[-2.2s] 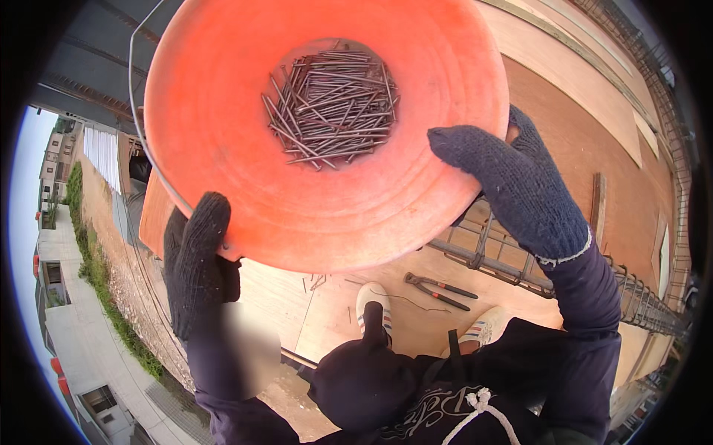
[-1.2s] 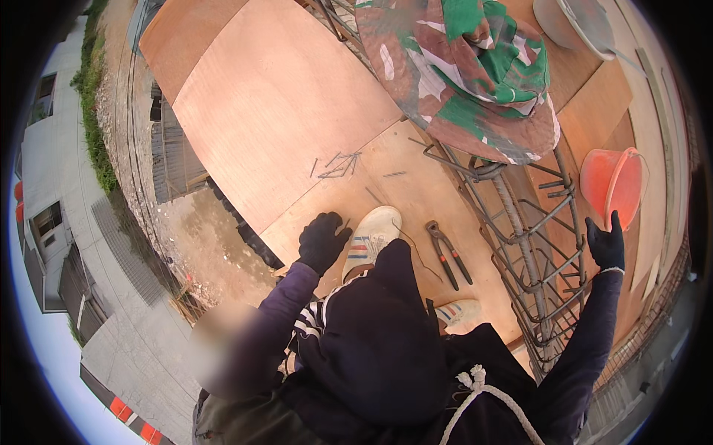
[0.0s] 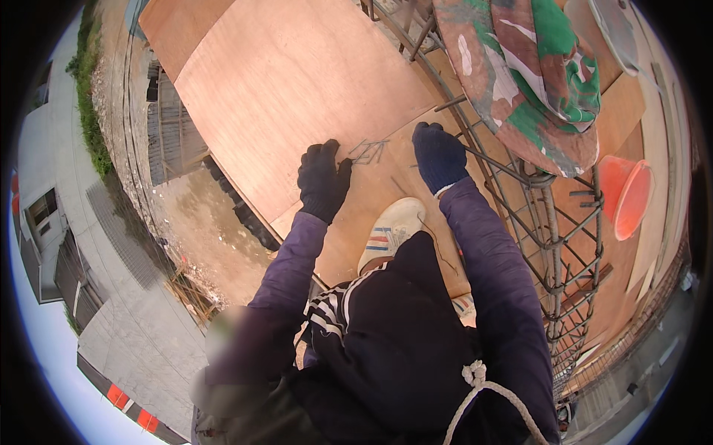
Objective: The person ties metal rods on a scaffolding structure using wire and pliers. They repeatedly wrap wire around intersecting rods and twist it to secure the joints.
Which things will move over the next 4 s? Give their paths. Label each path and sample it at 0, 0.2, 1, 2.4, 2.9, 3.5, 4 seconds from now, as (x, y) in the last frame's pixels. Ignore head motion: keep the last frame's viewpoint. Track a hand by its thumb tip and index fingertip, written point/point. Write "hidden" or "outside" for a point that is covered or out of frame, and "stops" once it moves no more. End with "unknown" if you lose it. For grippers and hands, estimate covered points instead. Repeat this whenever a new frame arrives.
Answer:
handful of loose nails: (367, 151) (367, 151) (383, 157) (374, 147) (356, 152) (362, 166) (365, 165)
left hand: (349, 163)/(334, 142) (373, 171)/(356, 145) (382, 167)/(377, 160) (374, 152)/(374, 146) (364, 156)/(366, 153) (378, 171)/(365, 167) (369, 170)/(361, 168)
right hand: (424, 139)/(425, 137) (415, 162)/(413, 155) (414, 173)/(418, 170) (399, 163)/(399, 157) (402, 164)/(406, 160) (394, 189)/(400, 184) (395, 182)/(397, 181)

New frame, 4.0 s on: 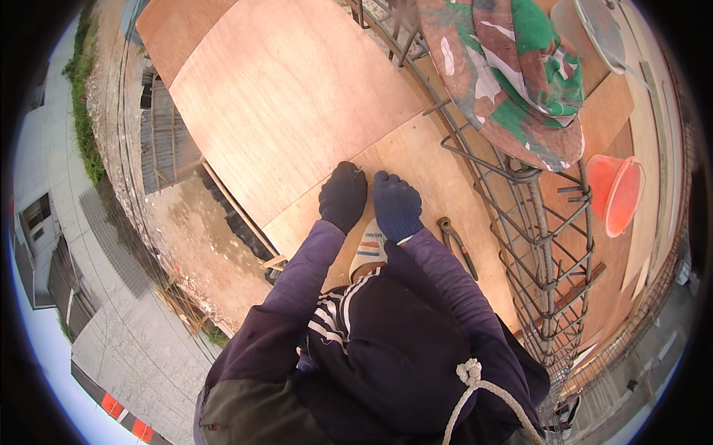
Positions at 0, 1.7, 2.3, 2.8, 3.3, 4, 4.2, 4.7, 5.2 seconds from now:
right hand: (385, 187)/(387, 186) (520, 213)/(549, 211) (436, 279)/(443, 263) (442, 244)/(452, 230) (455, 224)/(463, 207) (488, 194)/(490, 185) (492, 190)/(492, 179) (479, 202)/(489, 191) (450, 227)/(464, 215)

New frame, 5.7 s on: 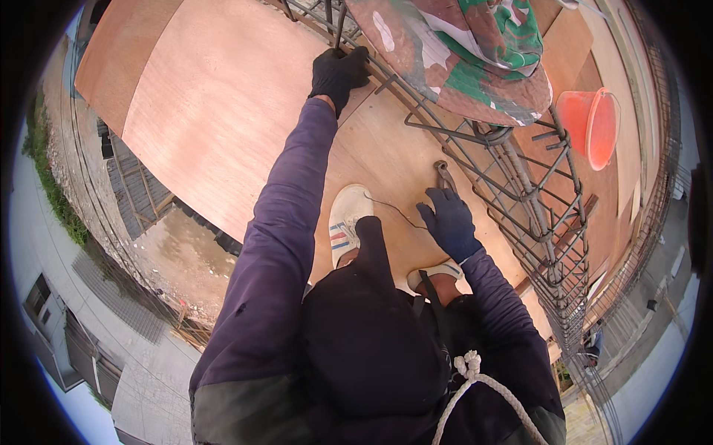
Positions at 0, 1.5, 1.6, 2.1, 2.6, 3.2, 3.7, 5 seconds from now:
thin tie wire: (398, 210) (260, 192) (242, 186) (247, 179) (257, 105) (303, 95) (291, 99) (290, 114)
left hand: (368, 54)/(360, 60) (240, 196)/(226, 182) (166, 193)/(150, 174) (175, 183)/(182, 148) (212, 88)/(224, 76) (258, 69)/(268, 70) (257, 54)/(264, 55) (244, 74)/(262, 81)
right hand: (422, 208)/(431, 192) (275, 192)/(272, 182) (261, 191)/(261, 183) (256, 184)/(263, 177) (264, 112)/(278, 124) (296, 91)/(305, 105) (294, 106)/(294, 109) (292, 120)/(293, 115)

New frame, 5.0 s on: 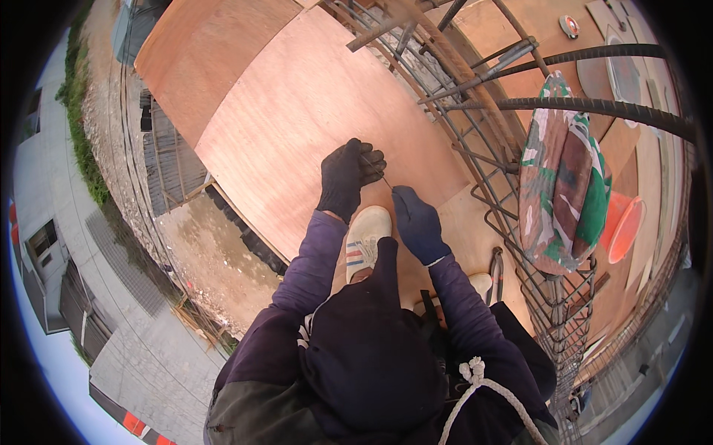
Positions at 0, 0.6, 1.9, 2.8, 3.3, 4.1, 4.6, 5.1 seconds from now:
thin tie wire: (387, 181) (397, 183) (388, 170) (376, 165) (373, 153) (378, 155) (380, 159) (390, 154)
left hand: (359, 139)/(370, 147) (386, 155)/(386, 143) (363, 134)/(364, 128) (366, 146)/(372, 141) (367, 130)/(374, 125) (371, 142)/(379, 135) (367, 148)/(354, 124) (383, 145)/(386, 140)
right hand: (397, 198)/(397, 191) (405, 195)/(399, 196) (414, 204)/(404, 201) (404, 212)/(397, 214) (406, 207)/(394, 212) (403, 192)/(395, 195) (412, 195)/(405, 189) (400, 192)/(395, 185)

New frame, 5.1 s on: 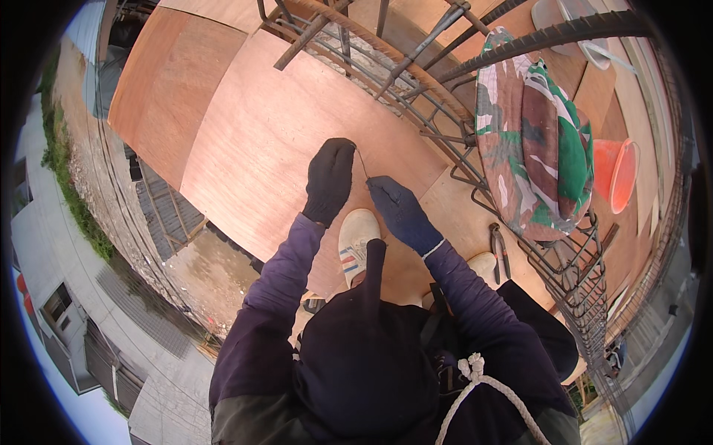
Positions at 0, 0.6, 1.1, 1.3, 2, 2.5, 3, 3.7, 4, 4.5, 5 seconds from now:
thin tie wire: (360, 156) (381, 172) (373, 165) (375, 163) (394, 137) (399, 118) (379, 132) (391, 121) (405, 116) (401, 99) (393, 96)
left hand: (350, 148)/(352, 142) (360, 144)/(374, 144) (357, 157)/(362, 156) (358, 157)/(361, 153) (366, 123)/(370, 115) (324, 112)/(349, 115) (345, 116)/(359, 119) (382, 107)/(368, 80) (378, 104)/(373, 83) (379, 107)/(372, 73) (385, 107)/(374, 69)
right hand: (378, 190)/(373, 184) (390, 187)/(383, 193) (401, 184)/(396, 185) (407, 180)/(403, 180) (409, 185)/(402, 191) (406, 170)/(400, 175) (400, 174)/(398, 182) (412, 170)/(414, 169) (426, 160)/(425, 161) (399, 110)/(400, 112) (393, 108)/(399, 108)

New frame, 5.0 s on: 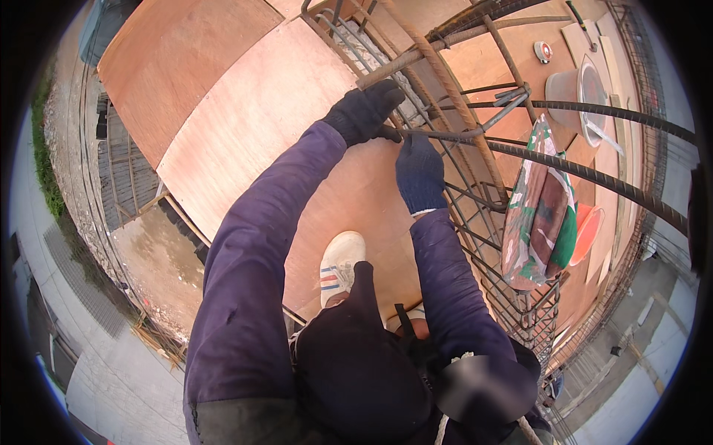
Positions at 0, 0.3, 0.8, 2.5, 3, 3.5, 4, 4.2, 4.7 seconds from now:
left hand: (397, 137)/(399, 98) (397, 137)/(406, 98) (400, 136)/(408, 105) (398, 136)/(400, 130) (393, 133)/(401, 121) (397, 140)/(413, 113) (401, 132)/(411, 115) (397, 127)/(403, 121) (399, 123)/(400, 121)
right hand: (406, 141)/(409, 141) (420, 144)/(424, 142) (423, 133)/(430, 137) (410, 176)/(425, 166) (418, 143)/(415, 142) (417, 137)/(413, 138) (405, 137)/(405, 131) (398, 142)/(404, 130) (416, 129)/(404, 134)

